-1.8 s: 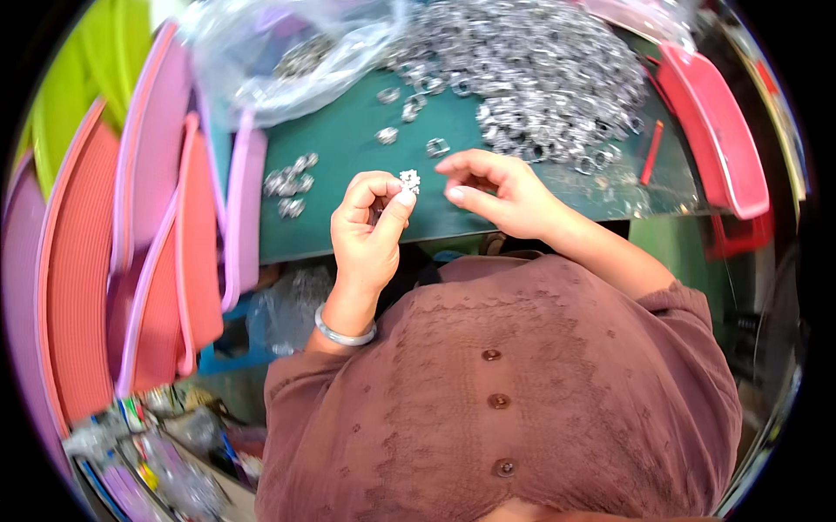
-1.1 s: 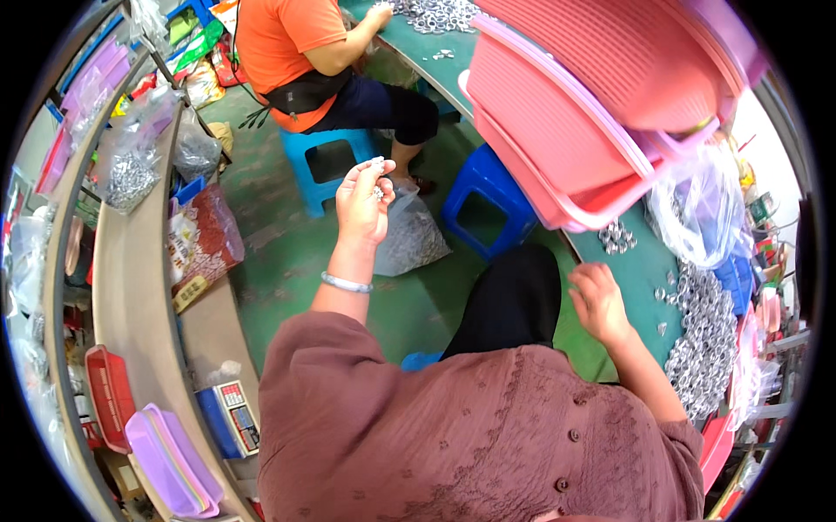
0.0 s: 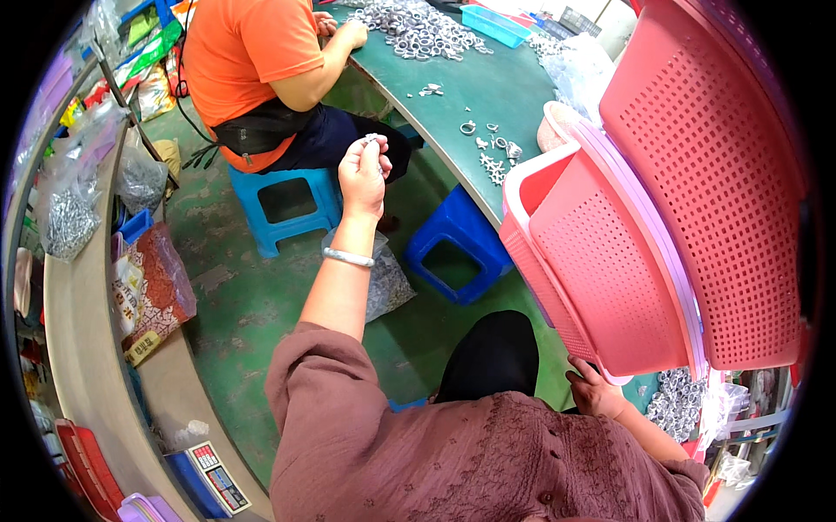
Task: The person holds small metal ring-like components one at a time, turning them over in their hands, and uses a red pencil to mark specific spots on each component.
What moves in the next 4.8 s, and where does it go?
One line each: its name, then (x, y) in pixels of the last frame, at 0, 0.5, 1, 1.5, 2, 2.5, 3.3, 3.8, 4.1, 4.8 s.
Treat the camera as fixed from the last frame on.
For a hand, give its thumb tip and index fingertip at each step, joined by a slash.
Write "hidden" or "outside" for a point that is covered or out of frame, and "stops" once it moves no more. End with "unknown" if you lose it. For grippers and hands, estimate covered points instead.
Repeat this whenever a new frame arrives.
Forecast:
left hand: (373, 141)/(383, 140) (372, 137)/(382, 138) (371, 130)/(382, 133) (376, 125)/(388, 128) (373, 101)/(381, 103) (383, 71)/(392, 75) (379, 74)/(385, 81) (368, 254)/(367, 242) (511, 346)/(519, 332) (663, 381)/(667, 367)
right hand: (579, 391)/(573, 383) (580, 387)/(573, 378) (579, 385)/(572, 376) (582, 389)/(578, 380) (577, 387)/(571, 376) (580, 385)/(566, 368) (575, 385)/(571, 376) (571, 389)/(570, 382) (583, 395)/(588, 382) (644, 409)/(672, 397)

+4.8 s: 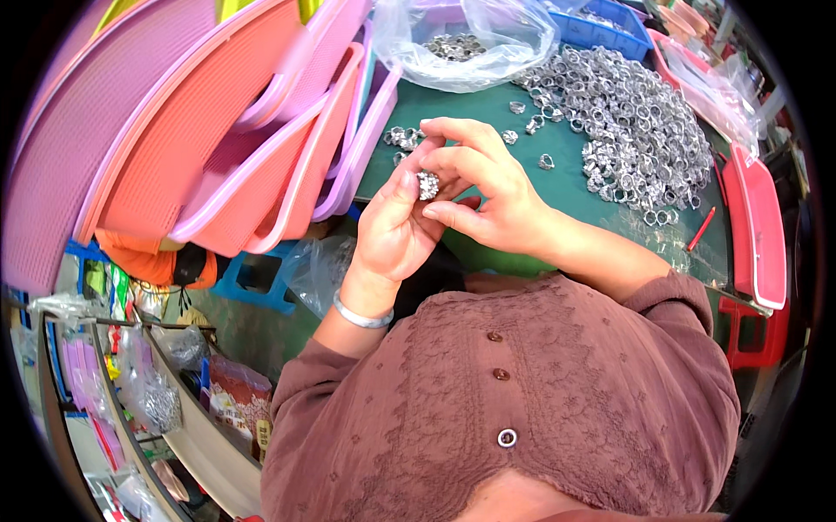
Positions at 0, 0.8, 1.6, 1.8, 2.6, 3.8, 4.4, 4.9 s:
silver ornate ring: (546, 162) (546, 162) (475, 173) (464, 176) (469, 188) (492, 193) (497, 183) (498, 185)
left hand: (407, 167)/(445, 137) (442, 191)/(449, 183) (469, 175)/(478, 176) (456, 176)/(464, 180) (465, 183)/(474, 187) (411, 220)/(419, 221) (221, 264)/(228, 244) (302, 263)/(306, 260)
right hand: (438, 207)/(430, 169) (491, 32)/(488, 0) (489, 177)/(472, 163) (472, 188)/(462, 170) (477, 203)/(469, 183) (497, 206)/(492, 184) (502, 195)/(499, 176) (503, 196)/(500, 177)

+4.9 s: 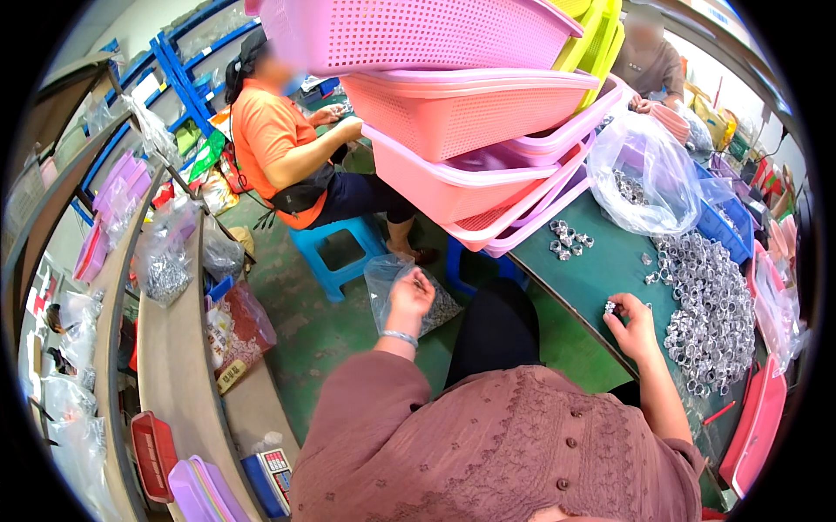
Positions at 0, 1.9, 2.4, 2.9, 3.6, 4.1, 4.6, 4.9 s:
silver ornate ring: (610, 308) (674, 347) (654, 284) (650, 290) stops
left hand: (410, 270)/(416, 269) (680, 273)/(681, 278) (644, 283)/(649, 283) (643, 289)/(647, 289) stops
right hand: (609, 318)/(615, 302) (667, 358)/(678, 344) (649, 296)/(656, 278) (647, 298)/(650, 288) stops

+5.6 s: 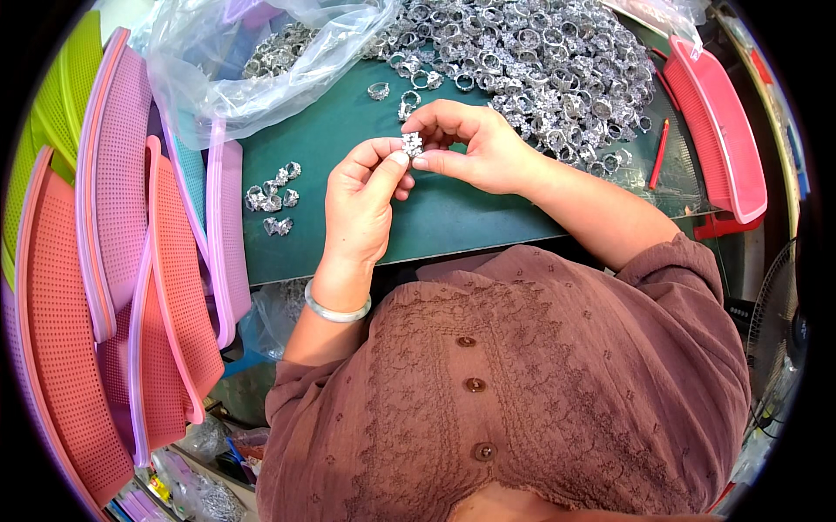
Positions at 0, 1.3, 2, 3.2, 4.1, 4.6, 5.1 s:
silver ornate ring: (439, 152) (439, 152) (423, 143) (417, 152) stops
silver ornate ring: (411, 145) (394, 146) (381, 181) hidden hidden hidden hidden
right hand: (420, 163)/(409, 135) (440, 127)/(420, 107) (435, 157)/(418, 137) (429, 165)/(410, 143) unknown

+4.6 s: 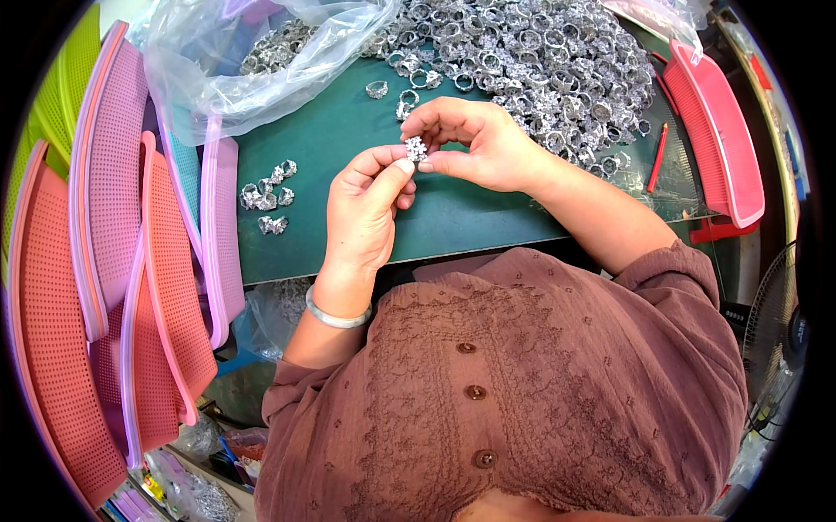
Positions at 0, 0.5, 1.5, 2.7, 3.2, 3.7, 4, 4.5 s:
silver ornate ring: (415, 149) (414, 150) (422, 144) (417, 142) (419, 142) (430, 139) (429, 133) (427, 100)
right hand: (424, 166)/(410, 131) (426, 166)/(410, 139) (422, 161)/(425, 134) (415, 160)/(421, 133) (414, 160)/(422, 134) (431, 160)/(432, 134) (428, 152)/(428, 130) (431, 119)/(421, 91)

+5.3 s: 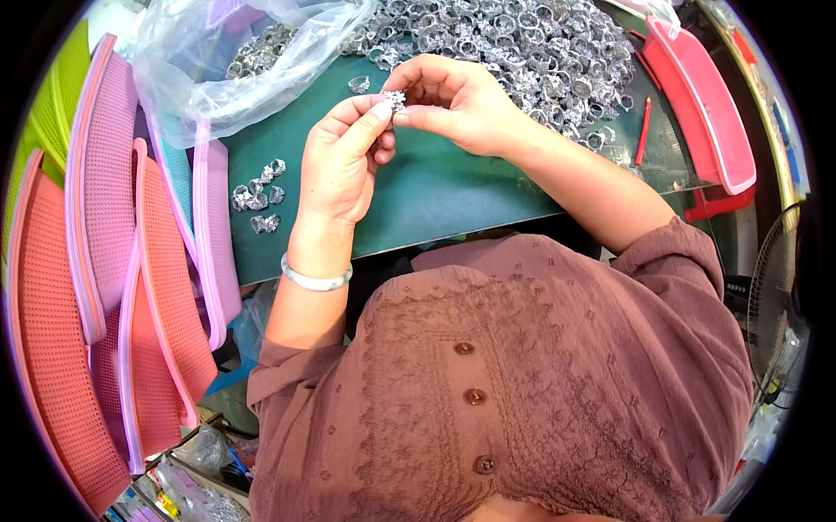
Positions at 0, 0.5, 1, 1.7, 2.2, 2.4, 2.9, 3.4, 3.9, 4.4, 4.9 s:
silver ornate ring: (395, 102) (400, 105) (403, 105) (387, 112) (359, 157) (357, 164) (387, 164) (388, 168) hidden hidden hidden
silver ornate ring: hidden hidden hidden (382, 139) (364, 167) (358, 173) (390, 172) (390, 176) hidden hidden hidden
silver ornate ring: (388, 90) (388, 90) (388, 90) (388, 90) (389, 91) (391, 97) (399, 117) (410, 122) (403, 125) (288, 173) (282, 182)
right hand: (400, 117)/(389, 96) (407, 118)/(398, 98) (408, 118)/(400, 99) (435, 77)/(423, 56) (406, 94)/(388, 83) (402, 92)/(384, 81) (416, 132)/(384, 93) (416, 147)/(400, 121) (407, 148)/(403, 124) (411, 111)/(391, 95) (398, 103)/(394, 106)

